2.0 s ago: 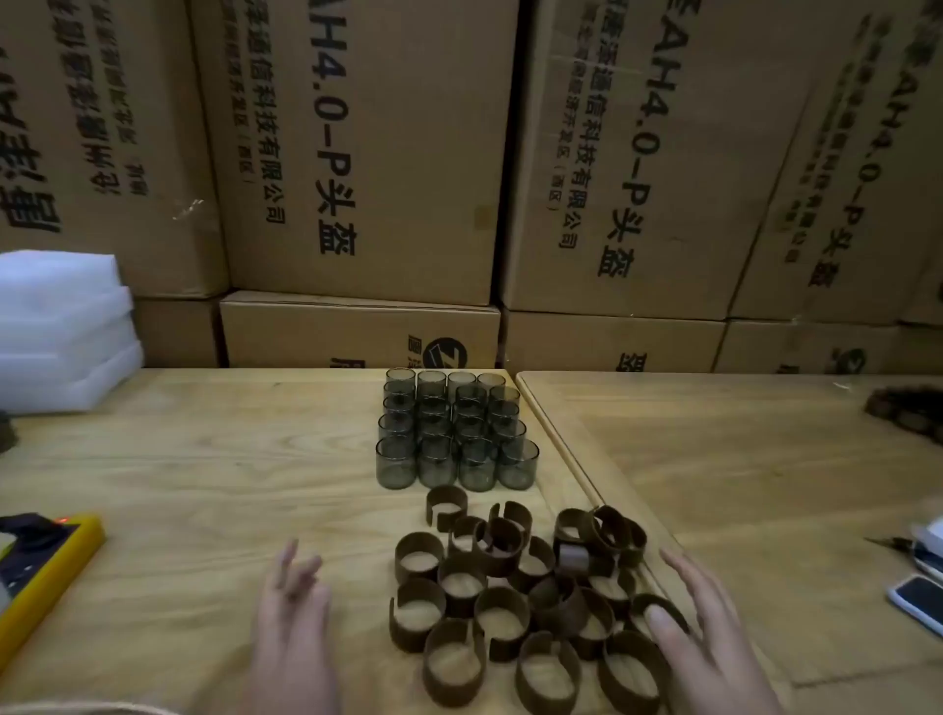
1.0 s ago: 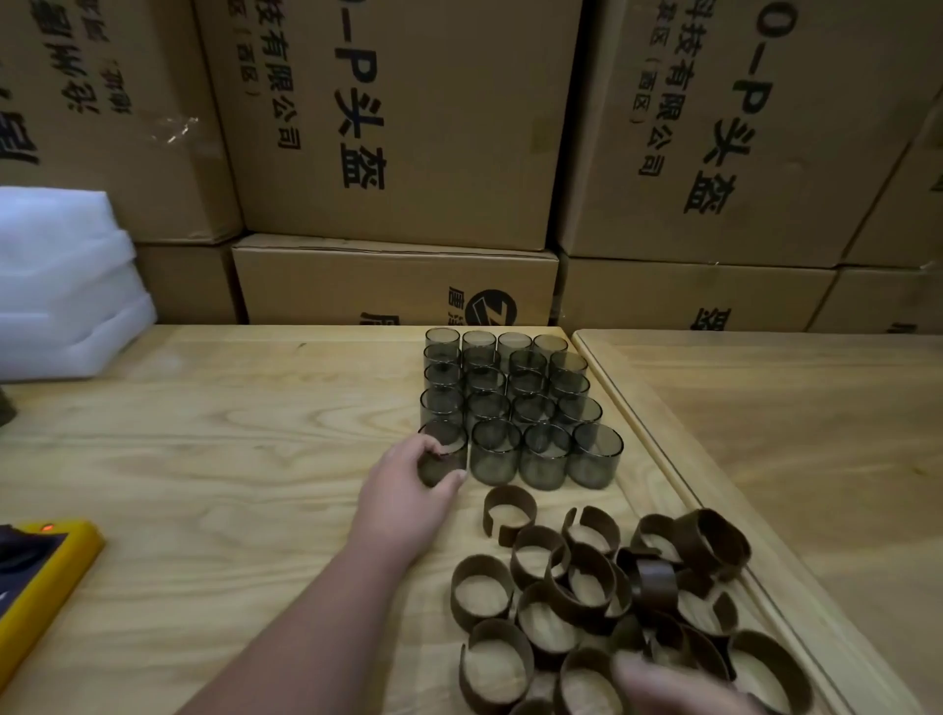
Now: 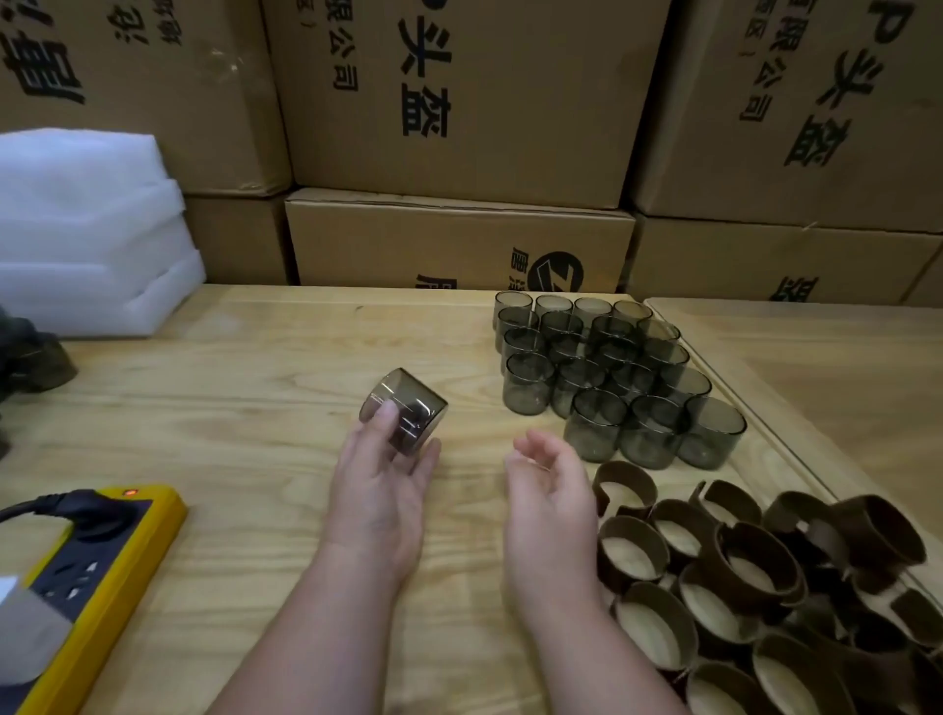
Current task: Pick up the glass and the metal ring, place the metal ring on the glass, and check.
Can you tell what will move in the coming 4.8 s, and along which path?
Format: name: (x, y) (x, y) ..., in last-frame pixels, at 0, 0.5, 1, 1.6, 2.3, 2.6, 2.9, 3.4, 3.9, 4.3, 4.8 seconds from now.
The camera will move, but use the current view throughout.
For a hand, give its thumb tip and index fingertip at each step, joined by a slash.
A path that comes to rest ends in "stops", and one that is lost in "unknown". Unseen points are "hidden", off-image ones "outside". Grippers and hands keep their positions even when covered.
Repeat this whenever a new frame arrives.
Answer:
smoky gray glass cup: (404, 410) (449, 397) (459, 399) (472, 379) (454, 411) (453, 394) (452, 393) (458, 395) (473, 383) (460, 396) (464, 400)
left hand: (398, 409)/(399, 394) (440, 395)/(458, 394) (429, 501)/(424, 453) (453, 350)/(501, 385) (434, 395)/(473, 397) (439, 406)/(467, 396) (443, 404)/(457, 396) (444, 405)/(458, 393) (447, 398)/(456, 389) (440, 392)/(449, 384) (448, 391)/(460, 384)
right hand: (510, 453)/(518, 433) (445, 423)/(479, 391) (487, 408)/(476, 412) (459, 396)/(490, 391) (454, 426)/(476, 408) (472, 393)/(470, 399) (449, 410)/(483, 392) (498, 404)/(483, 407) (484, 400)/(501, 385) (489, 394)/(484, 399) (491, 381)/(487, 398)

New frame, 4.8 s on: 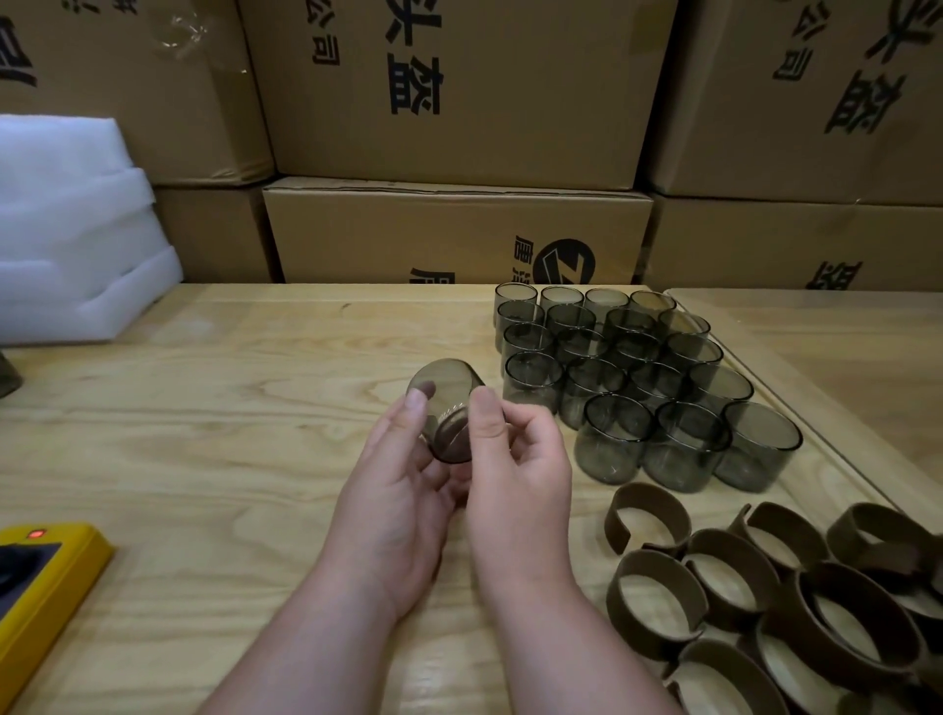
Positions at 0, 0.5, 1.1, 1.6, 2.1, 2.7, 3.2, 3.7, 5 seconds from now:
smoky gray glass cup: (449, 410) (456, 404) (451, 398) (462, 407) (463, 410) (420, 404) (451, 416) (463, 409) hidden
left hand: (428, 400)/(447, 390) (420, 400)/(448, 419) (416, 393)/(463, 404) (450, 397)/(452, 395) (455, 396)/(456, 398) (384, 393)/(428, 413) (440, 401)/(456, 384) (483, 438)/(419, 365) (716, 537)/(710, 507)
right hand: (479, 387)/(478, 407) (509, 401)/(476, 399) (447, 422)/(448, 391) (501, 393)/(476, 413) (511, 391)/(476, 414) (432, 439)/(446, 397) (506, 390)/(474, 426) (505, 398)/(451, 408) unknown

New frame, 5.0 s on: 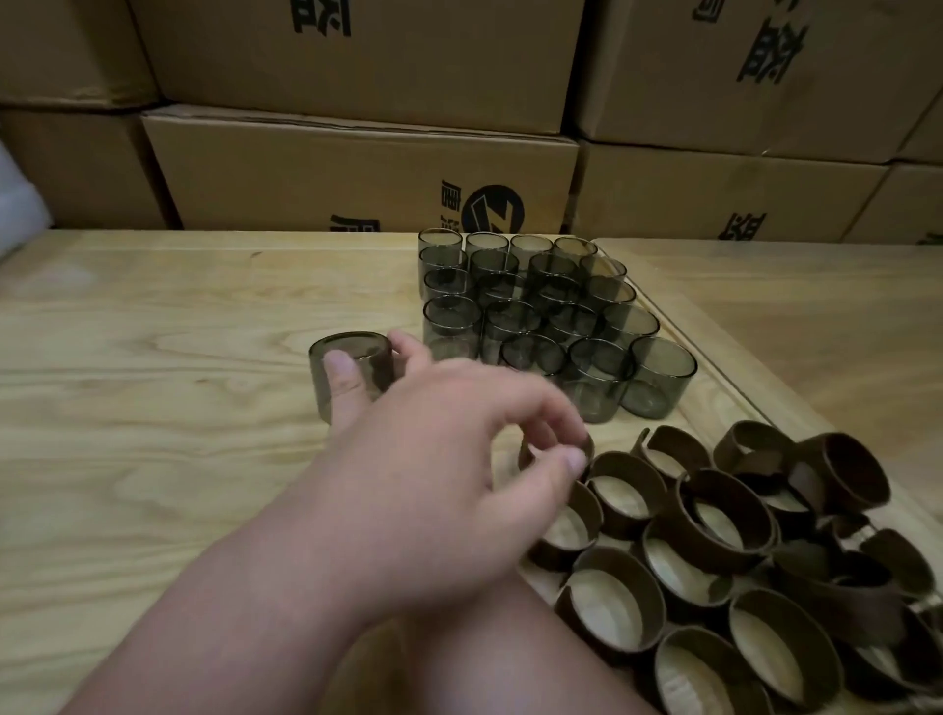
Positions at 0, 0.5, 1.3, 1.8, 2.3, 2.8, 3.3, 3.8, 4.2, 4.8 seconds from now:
brown split metal ring: (563, 523) (550, 492) (282, 331) (318, 344) (332, 362) (306, 373) (372, 375) (371, 359) (362, 360) (370, 365)
left hand: (593, 444)/(596, 421) (596, 551)/(593, 520) (292, 304)/(280, 279) (325, 329)/(302, 298) (346, 364)/(313, 333) (304, 378)/(258, 341) (370, 400)/(322, 310) (357, 380)/(336, 342) (367, 386)/(332, 337) (378, 389)/(343, 351)

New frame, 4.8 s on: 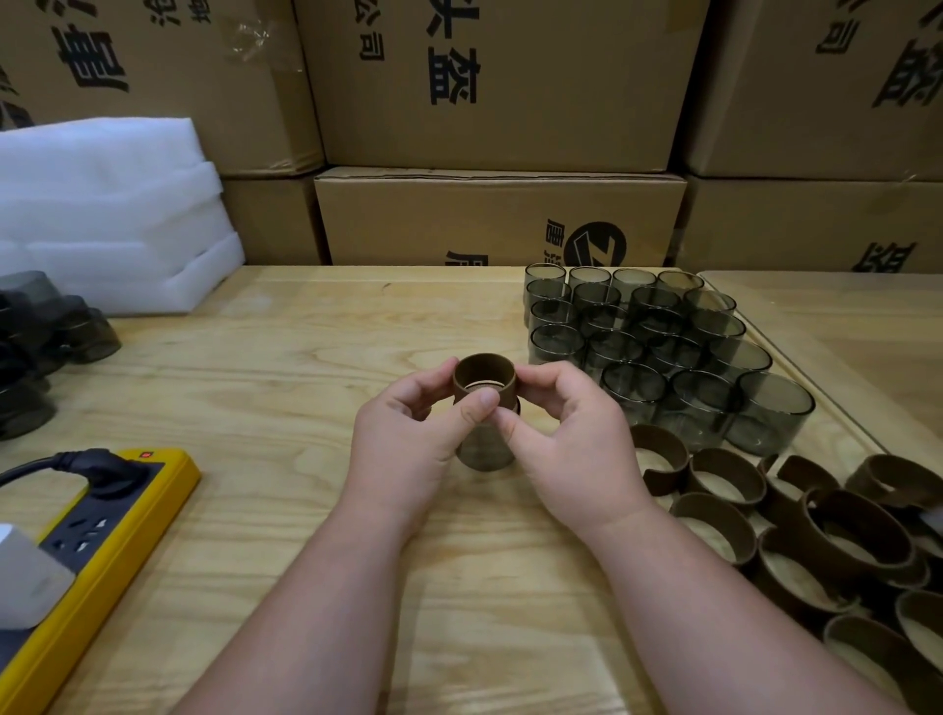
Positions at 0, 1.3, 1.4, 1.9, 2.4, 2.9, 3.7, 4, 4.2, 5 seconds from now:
smoky gray glass cup: (486, 432) (486, 432) (486, 432) (486, 432) (486, 432) (486, 432) (498, 410) (498, 411) (498, 410) (466, 377)
brown split metal ring: (485, 380) (487, 390) (490, 389) (495, 387) (493, 400) (499, 419) (498, 397) (498, 398) (498, 397) (467, 389)
left hand: (496, 400)/(467, 367) (466, 410)/(472, 372) (471, 407)/(471, 371) (465, 393)/(479, 381) (451, 394)/(478, 393) (454, 414)/(474, 415) (479, 427)/(473, 384) (482, 424)/(469, 387) (481, 424)/(471, 388) (481, 394)/(467, 364)
right hand: (485, 413)/(504, 375) (508, 416)/(514, 382) (508, 413)/(516, 382) (519, 389)/(515, 382) (518, 392)/(516, 407) (538, 393)/(526, 404) (499, 413)/(519, 371) (498, 413)/(524, 372) (498, 413)/(520, 372) (512, 419)/(506, 383)

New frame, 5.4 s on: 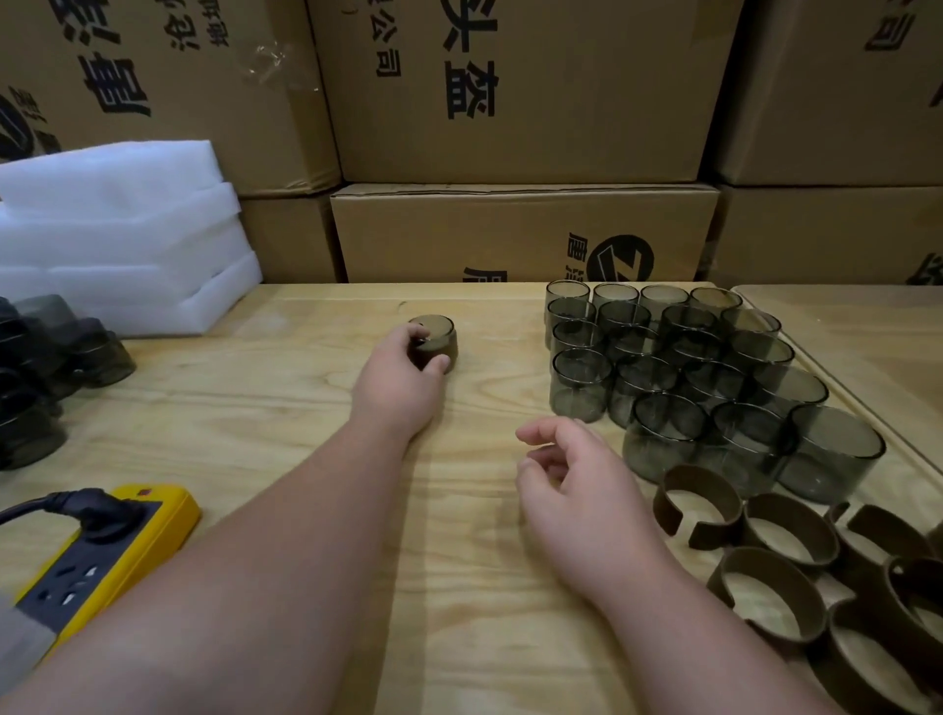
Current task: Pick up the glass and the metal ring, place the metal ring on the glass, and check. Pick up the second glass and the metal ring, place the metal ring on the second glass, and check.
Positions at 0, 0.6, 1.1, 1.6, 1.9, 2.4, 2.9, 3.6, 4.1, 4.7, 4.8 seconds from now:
smoky gray glass cup: (432, 343) (386, 315) (377, 316) stops
brown split metal ring: (433, 351) (388, 323) (380, 323) stops
smoky gray glass cup: (663, 436) (663, 436) (663, 436) (663, 436) (665, 432) (601, 452) (517, 429) (497, 409) (529, 409) stops
left hand: (441, 353)/(426, 329) (393, 329)/(355, 287) (388, 336)/(350, 294) (524, 405)/(514, 322) (589, 449)/(627, 379) (589, 498)/(587, 459) (508, 436)/(466, 399) (489, 420)/(464, 386) (497, 408)/(491, 390) (505, 410)/(477, 385) (505, 406)/(474, 386)
right hand: (521, 459)/(515, 444) (516, 458)/(507, 449) (516, 460)/(504, 455) (557, 422)/(542, 415) (574, 433)/(555, 420) (602, 475)/(579, 464) (523, 457)/(549, 423) (530, 418)/(535, 412) (588, 416)/(575, 416) (541, 428)/(573, 404) (556, 418)/(578, 408)

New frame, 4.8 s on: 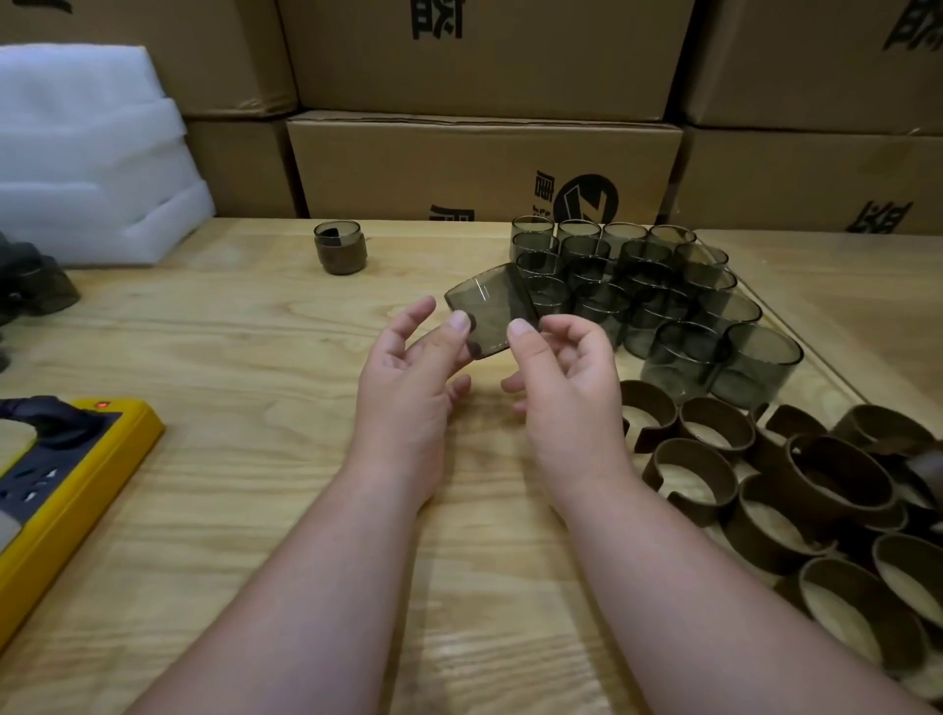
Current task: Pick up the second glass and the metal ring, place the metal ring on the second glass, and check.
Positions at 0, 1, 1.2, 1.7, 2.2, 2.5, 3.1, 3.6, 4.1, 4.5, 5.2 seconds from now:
smoky gray glass cup: (492, 310) (493, 329) (494, 331) (498, 322) (482, 320) (495, 332) (510, 345) (491, 327) (485, 323) (480, 323) (518, 349)
left hand: (466, 314)/(437, 299) (475, 322)/(467, 303) (488, 332)/(455, 297) (525, 371)/(474, 287) (504, 372)/(471, 286) (497, 373)/(489, 289) (522, 385)/(507, 308) (523, 370)/(481, 294) (515, 363)/(469, 284) (523, 348)/(466, 287) (514, 396)/(532, 306)
right hand: (514, 322)/(537, 318) (539, 331)/(560, 323) (523, 319)/(534, 317) (498, 345)/(521, 310) (477, 361)/(505, 304) (463, 356)/(509, 318) (511, 304)/(524, 321) (526, 320)/(505, 309) (479, 332)/(482, 311) (510, 321)/(483, 309) (532, 299)/(533, 320)

